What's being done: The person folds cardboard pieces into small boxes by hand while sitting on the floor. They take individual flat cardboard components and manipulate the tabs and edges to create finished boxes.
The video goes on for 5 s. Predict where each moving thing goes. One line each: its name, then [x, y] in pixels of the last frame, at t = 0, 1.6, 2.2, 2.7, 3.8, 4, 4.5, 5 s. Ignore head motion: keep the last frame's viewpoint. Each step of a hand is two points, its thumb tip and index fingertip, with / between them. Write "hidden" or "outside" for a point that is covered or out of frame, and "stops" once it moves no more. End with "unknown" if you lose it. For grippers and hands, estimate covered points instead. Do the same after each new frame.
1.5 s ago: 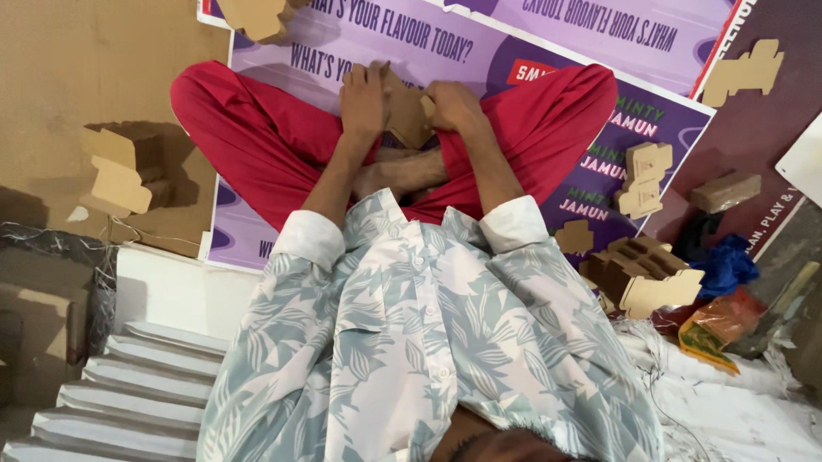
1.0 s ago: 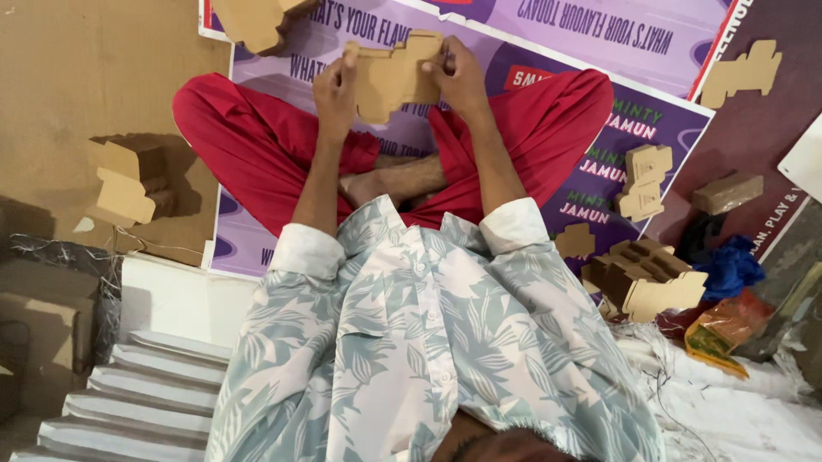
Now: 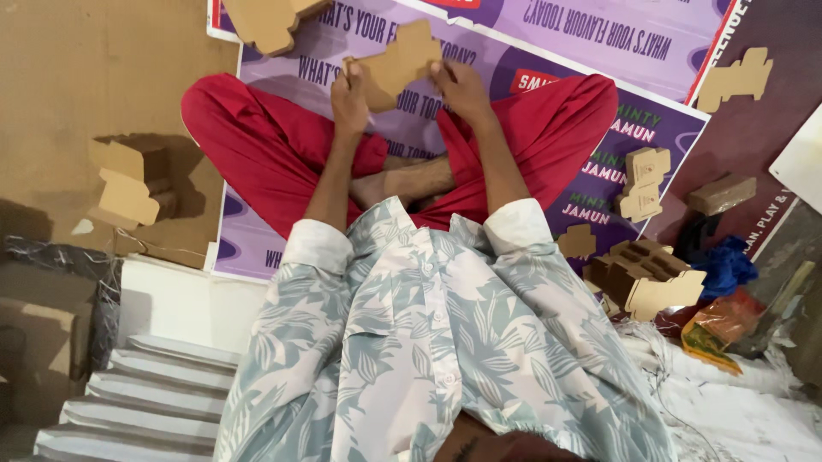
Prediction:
thin bundle of brown cardboard box blanks: [396, 65] [396, 63] [397, 68] [393, 43] hidden hidden hidden hidden
stack of creased cardboard box blanks: [267, 19] [267, 19] [267, 19] [267, 19] outside [363, 15] [374, 13] [372, 25]
left hand: [356, 52]/[367, 62] [394, 53]/[399, 58] [397, 26]/[411, 39] [354, 21]/[347, 10] [315, 19]/outside [380, 52]/outside [375, 57]/outside [380, 63]/outside
right hand: [427, 61]/[430, 75] outside [379, 8]/[390, 2] [415, 47]/[402, 31] outside [407, 40]/outside [410, 37]/outside [396, 47]/outside

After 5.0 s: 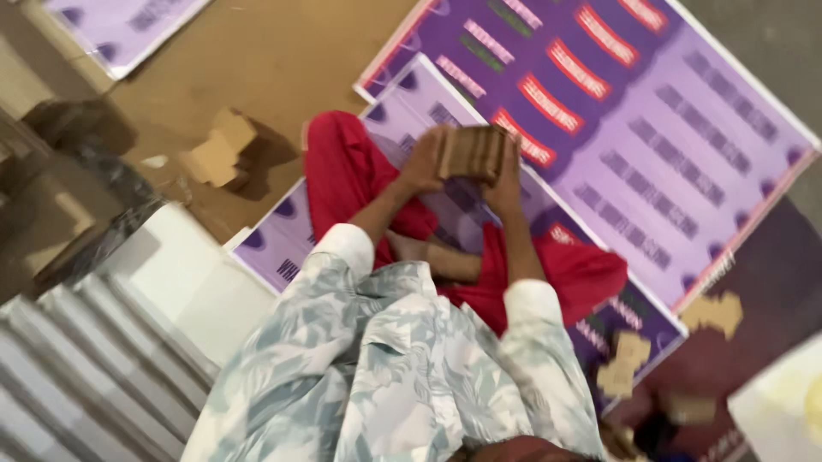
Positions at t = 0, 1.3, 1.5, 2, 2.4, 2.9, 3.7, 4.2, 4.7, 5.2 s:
stack of creased cardboard box blanks: [471, 153] [362, 143] [260, 144] [224, 133] [222, 125] [217, 121] [226, 121] [211, 115] [195, 142] [195, 142]
left hand: [452, 178]/[452, 121] [341, 161]/[333, 127] [239, 158]/[247, 150] [236, 158]/[206, 145] [256, 179]/[193, 128] [190, 118]/[172, 117] [199, 126]/[209, 131] [189, 110]/[142, 113] [533, 238]/[547, 214] [539, 434]/[569, 429]
right hand: [468, 174]/[505, 130] [388, 148]/[399, 95] [291, 124]/[286, 92] [271, 149]/[264, 115] [261, 129]/[260, 104] [256, 151]/[255, 103] [240, 129]/[218, 87] [251, 120]/[230, 73] [516, 239]/[539, 218] [542, 445]/[565, 456]

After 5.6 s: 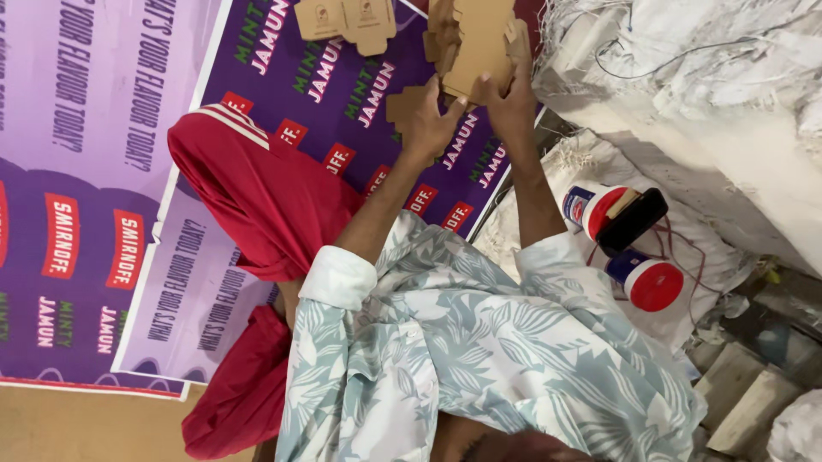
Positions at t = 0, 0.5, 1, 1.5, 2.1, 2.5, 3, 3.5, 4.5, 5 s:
thick stack of flat cardboard box blanks: [480, 49] [471, 58] [481, 66] [382, 61] [180, 296] [179, 279] [178, 268] [168, 279] [188, 265] [202, 262]
left hand: [466, 98]/[437, 70] [457, 105]/[443, 86] [469, 108]/[462, 105] [396, 114]/[331, 79] [214, 271]/[174, 295] [220, 264]/[153, 295] [221, 253]/[149, 274] [210, 248]/[163, 267] [200, 248]/[166, 261] [201, 243]/[157, 249]
right hand: [483, 76]/[512, 40] [478, 98]/[494, 89] [498, 104]/[508, 83] [412, 114]/[429, 47] [207, 252]/[155, 257] [217, 235]/[148, 225] [200, 230]/[156, 230] [216, 246]/[159, 236] [226, 236]/[199, 215] [224, 229]/[218, 211]

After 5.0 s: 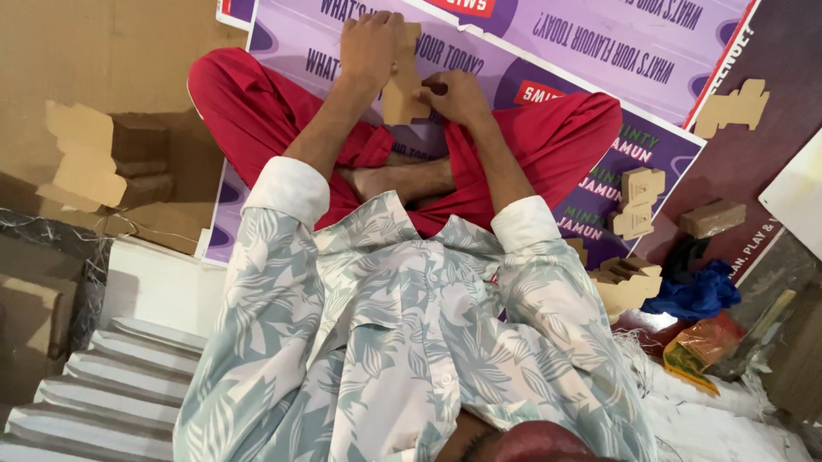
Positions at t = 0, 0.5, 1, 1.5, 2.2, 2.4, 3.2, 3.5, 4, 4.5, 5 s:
brown cardboard box blank: hidden [404, 74] [401, 75] [403, 78] [496, 23] [496, 23] [496, 23] [496, 23] [496, 23] hidden hidden
brown cardboard box blank: hidden hidden hidden hidden [404, 77] [404, 77] [404, 71] [407, 70] [409, 71] [490, 9] [489, 21]
left hand: [396, 63]/[398, 19] [391, 51]/[400, 22] [391, 39]/[399, 28] [380, 54]/[392, 31] [392, 47]/[403, 18] [393, 50]/[404, 20] [399, 102]/[402, 62] [405, 110]/[407, 64] [403, 82]/[402, 40] [403, 49]/[404, 26] [387, 59]/[394, 29]
right hand: [417, 92]/[429, 83] [424, 58]/[425, 35] [420, 44]/[415, 32] [425, 48]/[421, 33] [432, 40]/[419, 13] [424, 45]/[418, 23] [415, 71]/[410, 51] [415, 47]/[417, 39] [409, 31]/[419, 24] [449, 28]/[446, 1] [434, 46]/[415, 26]

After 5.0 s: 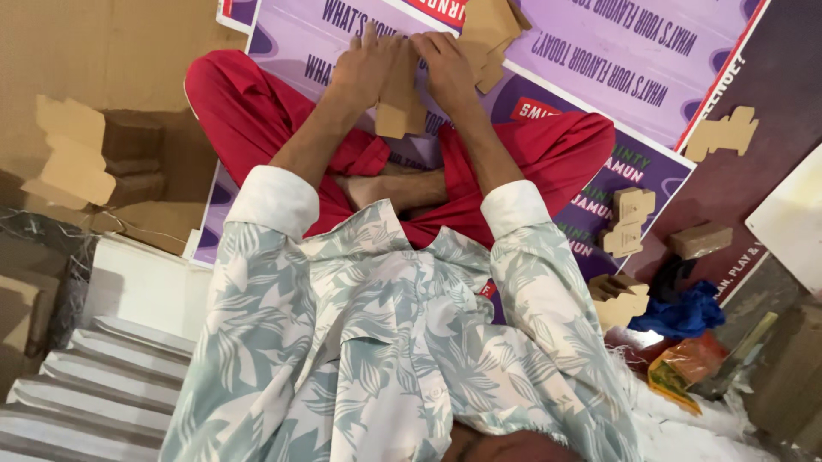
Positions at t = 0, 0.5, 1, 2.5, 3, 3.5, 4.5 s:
brown cardboard box blank: [401, 85] [404, 85] [400, 87] [483, 41] [483, 41] hidden hidden
brown cardboard box blank: hidden hidden hidden [403, 92] [402, 90] [488, 42] hidden
left hand: [384, 69]/[393, 40] [386, 80]/[396, 35] [387, 76]/[392, 38] [390, 68]/[398, 47] [383, 78]/[393, 57] [388, 67]/[397, 41] [393, 76]/[402, 37]
right hand: [431, 59]/[413, 39] [429, 61]/[415, 36] [426, 67]/[412, 45] [420, 62]/[416, 46] [407, 84]/[406, 68] [526, 5]/outside [467, 39]/[467, 20]

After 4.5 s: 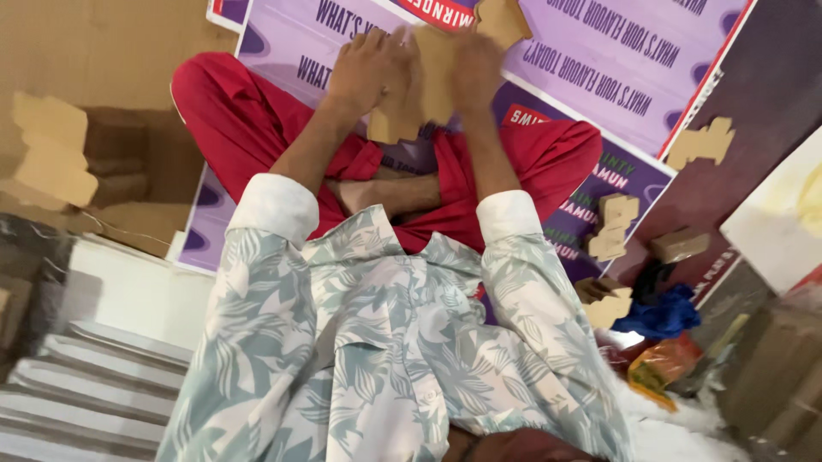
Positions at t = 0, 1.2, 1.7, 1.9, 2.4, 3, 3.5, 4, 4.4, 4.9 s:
brown cardboard box blank: hidden hidden hidden hidden hidden hidden [392, 92] [394, 98] [390, 97] [481, 53]
left hand: [385, 80]/[394, 42] [384, 74]/[390, 33] [370, 72]/[386, 36] [375, 69]/[389, 32] [372, 86]/[386, 50] [363, 77]/[374, 50] [386, 55]/[389, 29] [380, 69]/[393, 46] [378, 63]/[378, 61] [382, 62]/[391, 42]
right hand: [458, 46]/[459, 26] [454, 45]/[456, 29] [405, 61]/[397, 40] [407, 56]/[400, 38] [397, 79]/[393, 60] [418, 71]/[407, 57] [416, 66]/[408, 56] [406, 73]/[403, 48] [400, 88]/[392, 65] [520, 22]/[536, 2]

